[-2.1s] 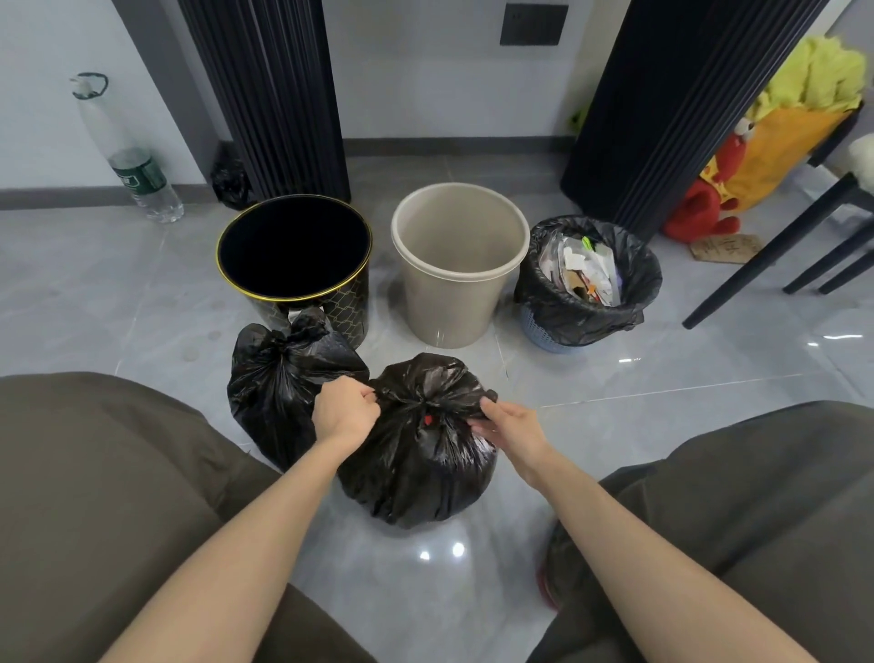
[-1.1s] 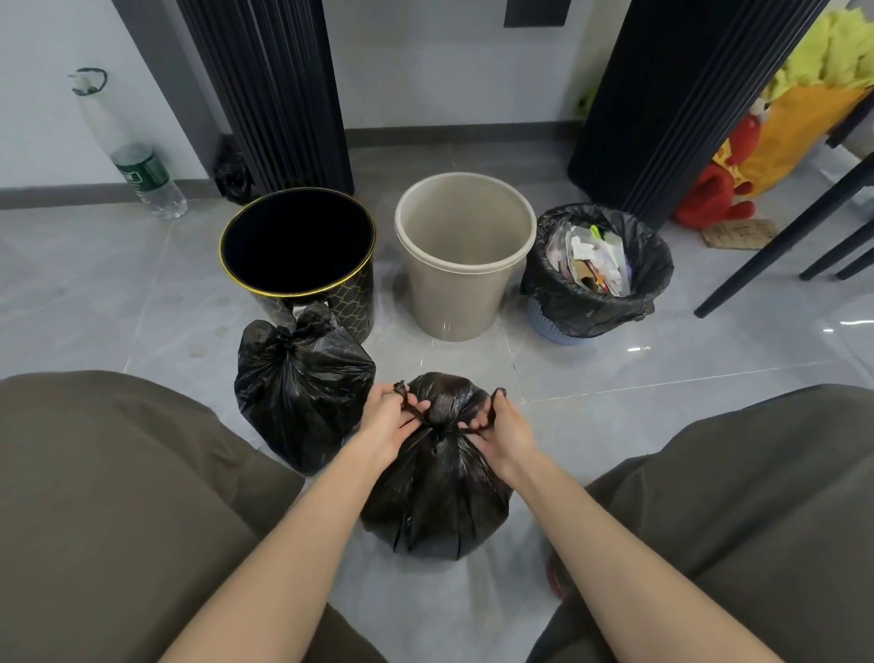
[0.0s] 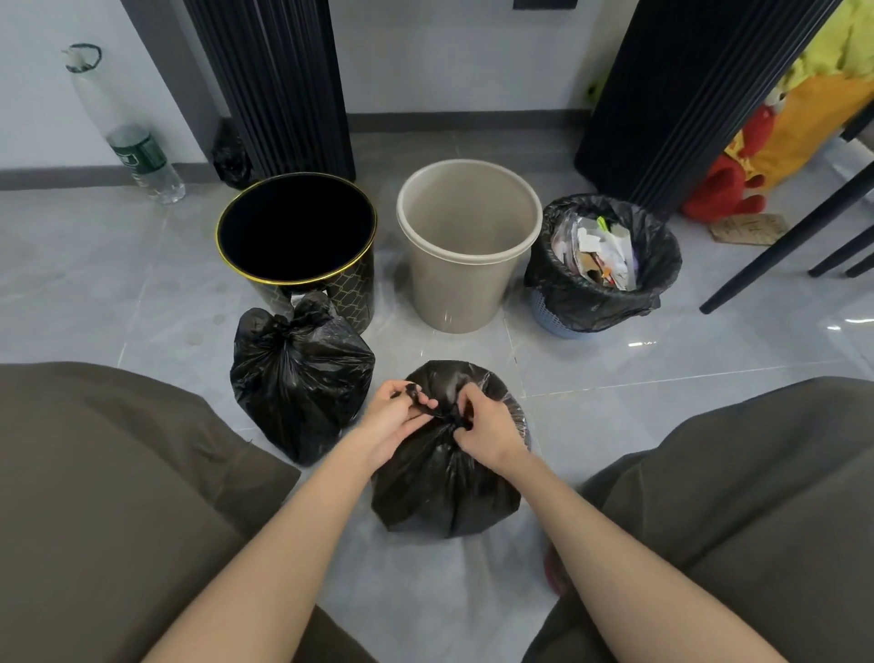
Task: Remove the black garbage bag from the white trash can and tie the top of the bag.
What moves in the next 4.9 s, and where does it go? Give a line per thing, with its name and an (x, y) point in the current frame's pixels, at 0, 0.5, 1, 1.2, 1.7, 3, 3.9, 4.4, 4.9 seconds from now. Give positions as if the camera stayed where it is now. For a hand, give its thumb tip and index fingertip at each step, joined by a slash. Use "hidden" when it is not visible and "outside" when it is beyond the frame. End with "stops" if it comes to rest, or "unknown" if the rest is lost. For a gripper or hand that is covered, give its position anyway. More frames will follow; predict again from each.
black garbage bag: (448, 454) (451, 460) (452, 452) (426, 443) (431, 451) (429, 463) (430, 454) (431, 457) (433, 461)
left hand: (414, 396)/(421, 391) (420, 408)/(429, 401) (396, 407)/(402, 400) (365, 388)/(371, 382) (385, 387)/(387, 384) (401, 397)/(415, 400) (403, 377)/(428, 379) (386, 349)/(401, 364) (424, 393)/(426, 403)
right hand: (465, 432)/(463, 413) (449, 431)/(474, 417) (452, 446)/(474, 429) (485, 433)/(506, 423) (436, 429)/(434, 424) (441, 421)/(447, 415) (441, 397)/(431, 416) (426, 420)/(428, 431) (431, 416)/(424, 419)

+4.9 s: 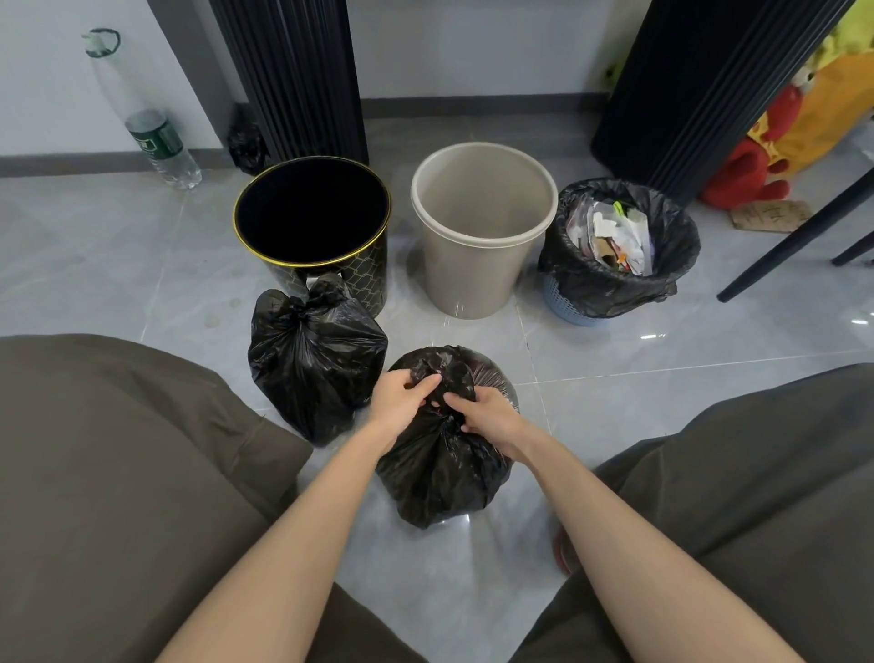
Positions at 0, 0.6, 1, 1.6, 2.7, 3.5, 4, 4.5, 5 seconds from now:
black garbage bag: (445, 440) (441, 434) (437, 432) (435, 433) (437, 432) (437, 434) (428, 434) (428, 435) (427, 444)
left hand: (437, 374)/(439, 384) (453, 387)/(452, 383) (445, 393)/(437, 396) (441, 392)/(435, 393) (450, 381)/(451, 378) (427, 372)/(430, 362) (434, 376)/(444, 369) (405, 365)/(418, 366) (446, 345)/(450, 354)
right hand: (443, 397)/(436, 399) (480, 366)/(472, 382) (483, 398)/(462, 385) (476, 390)/(461, 376) (477, 394)/(464, 384) (426, 394)/(423, 393) (433, 392)/(426, 391) (434, 395)/(431, 399) (434, 406)/(427, 406)

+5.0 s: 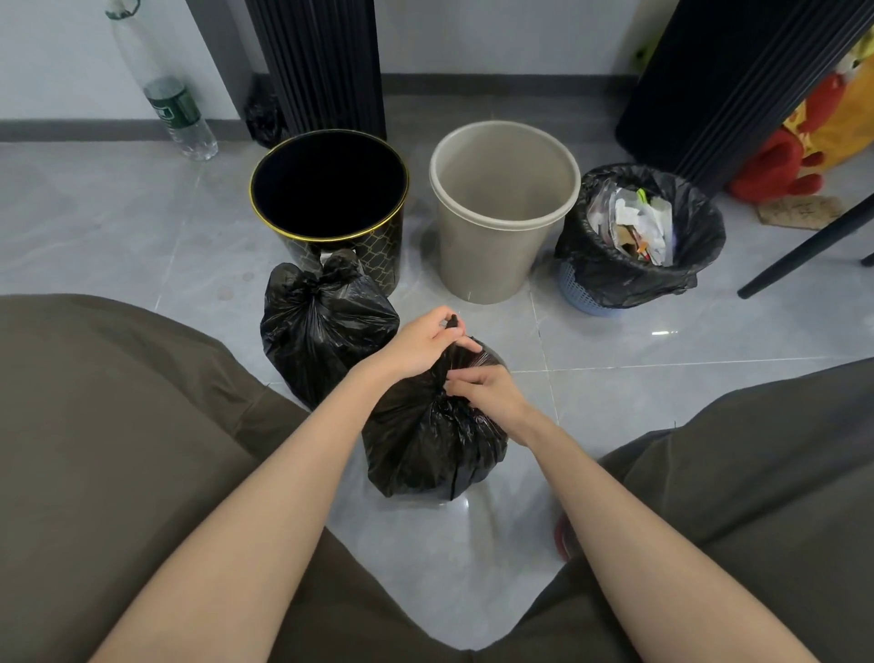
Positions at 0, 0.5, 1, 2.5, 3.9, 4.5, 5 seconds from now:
black garbage bag: (436, 424) (443, 418) (445, 411) (478, 413) stops
left hand: (460, 326)/(463, 336) (461, 372)/(461, 351) (455, 392)/(449, 382) (445, 374)/(449, 397) (480, 373)/(487, 375) (472, 376)/(480, 379) (464, 379)/(471, 384)
right hand: (444, 387)/(437, 387) (457, 363)/(452, 369) (463, 363)/(464, 367) (526, 391)/(500, 375) (493, 384)/(492, 376) (490, 370)/(486, 364) (510, 365)/(506, 370)

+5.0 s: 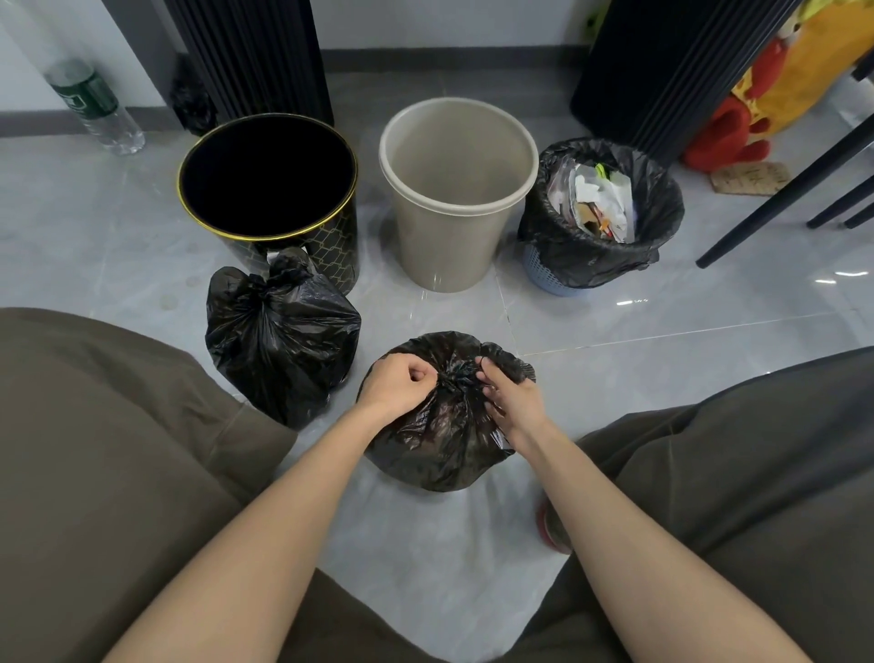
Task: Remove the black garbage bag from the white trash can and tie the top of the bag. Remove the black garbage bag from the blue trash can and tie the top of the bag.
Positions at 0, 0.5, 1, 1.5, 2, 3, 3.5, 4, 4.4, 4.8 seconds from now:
black garbage bag: (445, 413) (443, 416) (441, 415) (438, 403) (419, 324) (436, 321) stops
black garbage bag with paper waste: (601, 211) (601, 211) (601, 211) (601, 211) (601, 211) (601, 211) (599, 220) (598, 267) (593, 267) (602, 257)
blue mesh trash can: (554, 278) (554, 278) (554, 278) (554, 278) (554, 278) (554, 278) (579, 271) (585, 283) (590, 294) (597, 309)
left hand: (433, 377)/(441, 381) (438, 380)/(432, 395) (405, 366)/(395, 360) (414, 398)/(371, 398) (405, 351)/(386, 357) (494, 263)/(501, 252) (521, 251)/(517, 240) (540, 258)/(529, 283) (536, 283)/(533, 287) (531, 247)/(531, 243)
right hand: (479, 359)/(476, 364) (470, 373)/(472, 382) (458, 376)/(475, 379) (450, 379)/(488, 364) (445, 324)/(453, 303) (597, 258)/(613, 220) (603, 253)/(608, 248) (676, 285)/(665, 304) (638, 318)/(620, 323) (696, 315)/(684, 308)

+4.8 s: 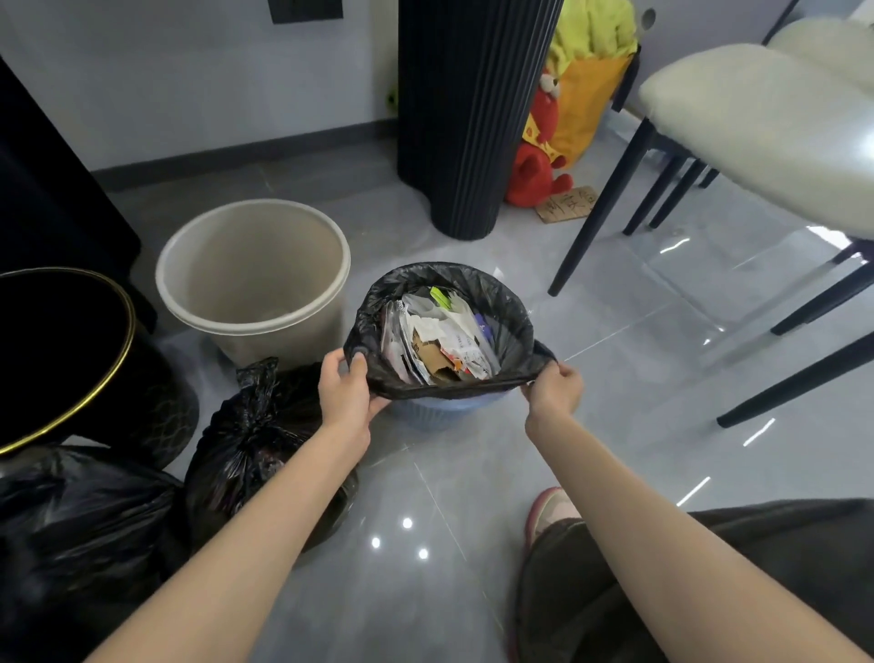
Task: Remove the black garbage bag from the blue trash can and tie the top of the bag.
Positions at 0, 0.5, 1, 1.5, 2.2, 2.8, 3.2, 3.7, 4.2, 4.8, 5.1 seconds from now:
black garbage bag with paper waste: (444, 335) (442, 345) (444, 325) (440, 274) (458, 417) (467, 411) (467, 371) (462, 333) (235, 419) (196, 500) (235, 471)
blue mesh trash can: (440, 407) (440, 407) (440, 407) (445, 370) (473, 504) (473, 504) (476, 534) (491, 505) stops
left hand: (358, 356)/(359, 349) (376, 298)/(371, 330) (351, 283)/(352, 274) (352, 261)/(380, 240) (371, 344)/(374, 340) (381, 392)/(404, 368) (393, 292)/(418, 282) (324, 172)/(370, 143) (41, 234)/(30, 46) (66, 380)/(74, 383) (111, 365)/(114, 365)
right hand: (546, 369)/(536, 363) (525, 300)/(534, 307) (550, 296)/(536, 283) (542, 269)/(521, 257) (516, 342)/(520, 374) (567, 393)/(556, 386) (594, 322)/(576, 314) (575, 211)/(549, 201) (295, 244)/(239, 240) (205, 359)/(184, 348) (342, 383)/(341, 333)

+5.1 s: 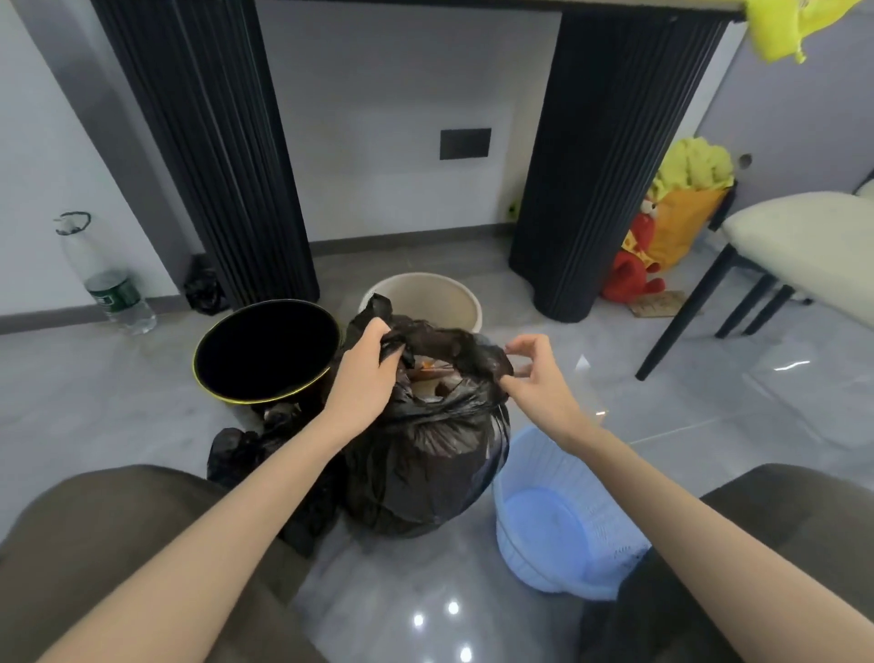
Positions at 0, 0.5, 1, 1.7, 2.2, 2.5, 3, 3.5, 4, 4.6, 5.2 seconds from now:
black garbage bag with paper waste: (423, 427) (423, 427) (428, 423) (436, 415) (439, 416) (448, 427) (509, 427) (542, 521) (535, 553) (530, 544) (538, 529)
blue mesh trash can: (567, 517) (567, 517) (582, 505) (554, 372) (541, 342) (561, 358) stops
left hand: (403, 343)/(401, 344) (399, 370)/(398, 375) (397, 356)/(395, 360) (414, 353)/(412, 357) (421, 358)/(421, 363) (433, 355)/(434, 358) (502, 335)/(505, 344) (520, 462)/(515, 471) (508, 493)/(510, 500) (510, 487)/(513, 493) (529, 459)/(474, 463)
right hand: (501, 380)/(507, 351) (490, 466)/(503, 451) (506, 544)/(509, 473) (562, 419)/(541, 406) (540, 388)/(537, 379) (493, 351)/(478, 362) (564, 373)/(559, 378) (570, 485)/(558, 484) (559, 557)/(539, 536) (568, 513)/(558, 517) (592, 522)/(572, 530)

